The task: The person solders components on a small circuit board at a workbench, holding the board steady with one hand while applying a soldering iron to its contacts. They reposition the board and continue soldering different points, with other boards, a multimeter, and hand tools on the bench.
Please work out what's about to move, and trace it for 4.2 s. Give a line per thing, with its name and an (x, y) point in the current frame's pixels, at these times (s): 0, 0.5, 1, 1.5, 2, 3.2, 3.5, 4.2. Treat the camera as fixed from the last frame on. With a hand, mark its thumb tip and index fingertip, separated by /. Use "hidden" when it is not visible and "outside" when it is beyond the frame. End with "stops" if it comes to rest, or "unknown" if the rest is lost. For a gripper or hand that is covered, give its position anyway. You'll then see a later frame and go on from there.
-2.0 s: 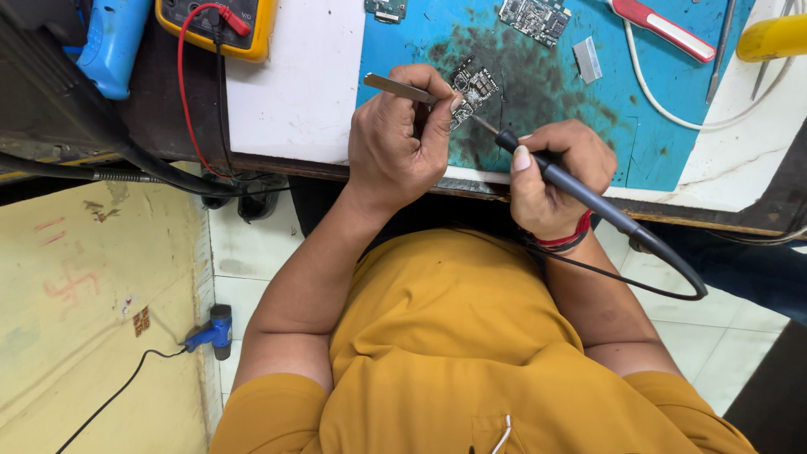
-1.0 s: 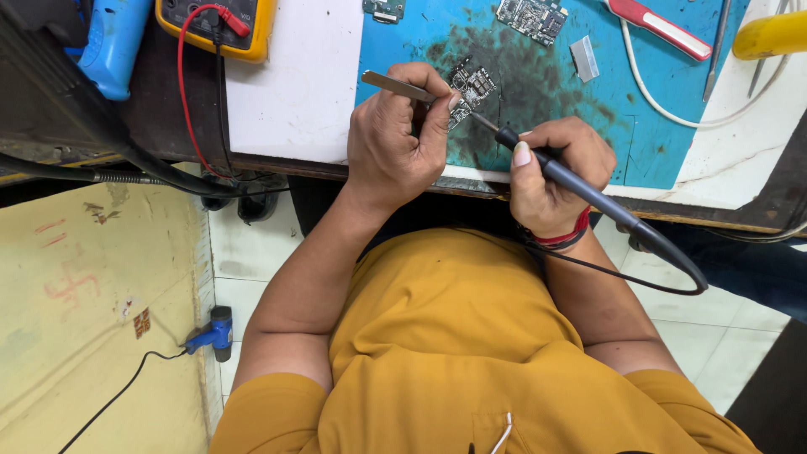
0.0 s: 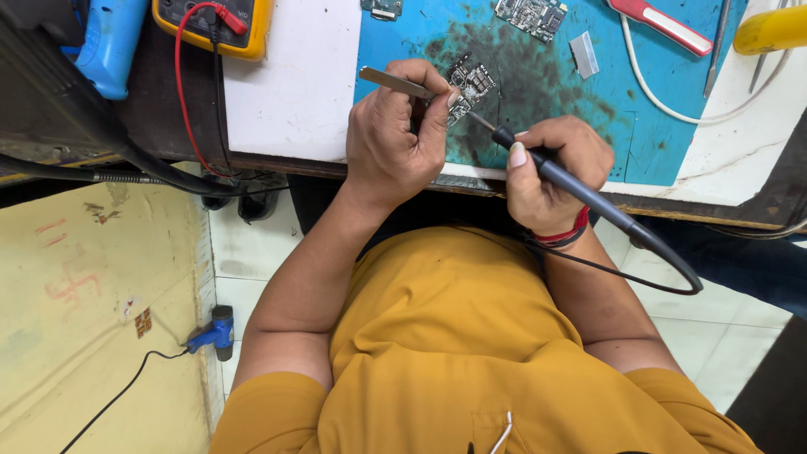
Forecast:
blue-grey soldering iron: (567, 183) (568, 182) (570, 180) (571, 181) (570, 183) (570, 186) (562, 179) (556, 202)

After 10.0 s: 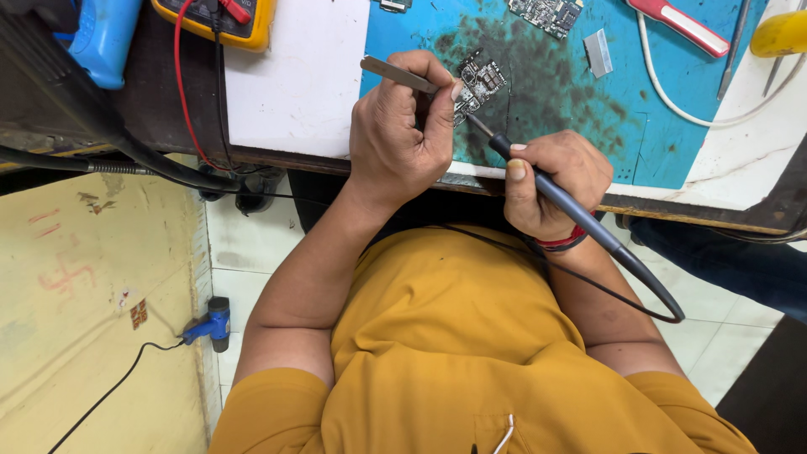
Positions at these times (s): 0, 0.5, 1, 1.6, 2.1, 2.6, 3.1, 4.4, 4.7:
blue-grey soldering iron: (560, 198) (560, 199) (567, 195) (572, 194) (572, 194) (571, 197) (569, 194) (516, 128) (516, 126)
right hand: (513, 153)/(524, 151) (515, 151)/(524, 151) (522, 147)/(529, 148) (527, 143)/(534, 147) (530, 142)/(535, 146) (528, 145)/(534, 148) (529, 143)/(534, 149) (512, 108)/(493, 74) (494, 108)/(505, 75)

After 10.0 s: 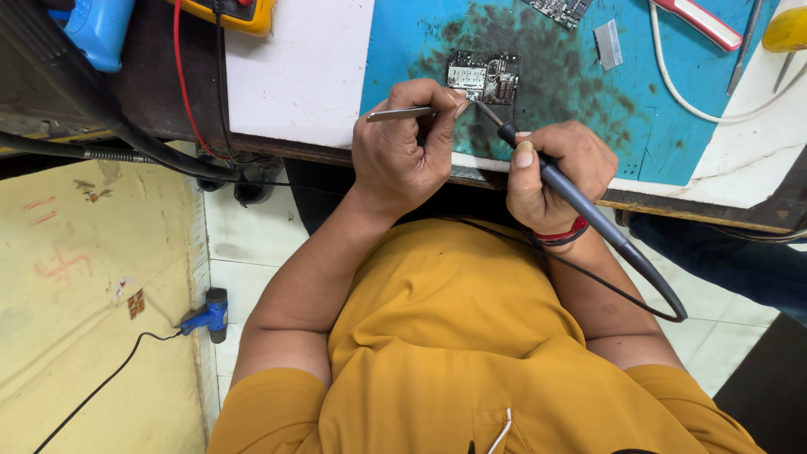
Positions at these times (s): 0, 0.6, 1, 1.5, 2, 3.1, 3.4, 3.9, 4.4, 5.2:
blue-grey soldering iron: (566, 189) (571, 192) (570, 189) (571, 190) (570, 188) (525, 138) (549, 145) (575, 184) (565, 182) (564, 186)
right hand: (522, 140)/(532, 144) (526, 143)/(535, 146) (527, 140)/(535, 143) (529, 141)/(536, 144) (531, 140)/(537, 143) (494, 103)/(522, 75) (520, 112)/(564, 75) (529, 137)/(538, 136) (523, 135)/(535, 135) (523, 138)/(535, 138)

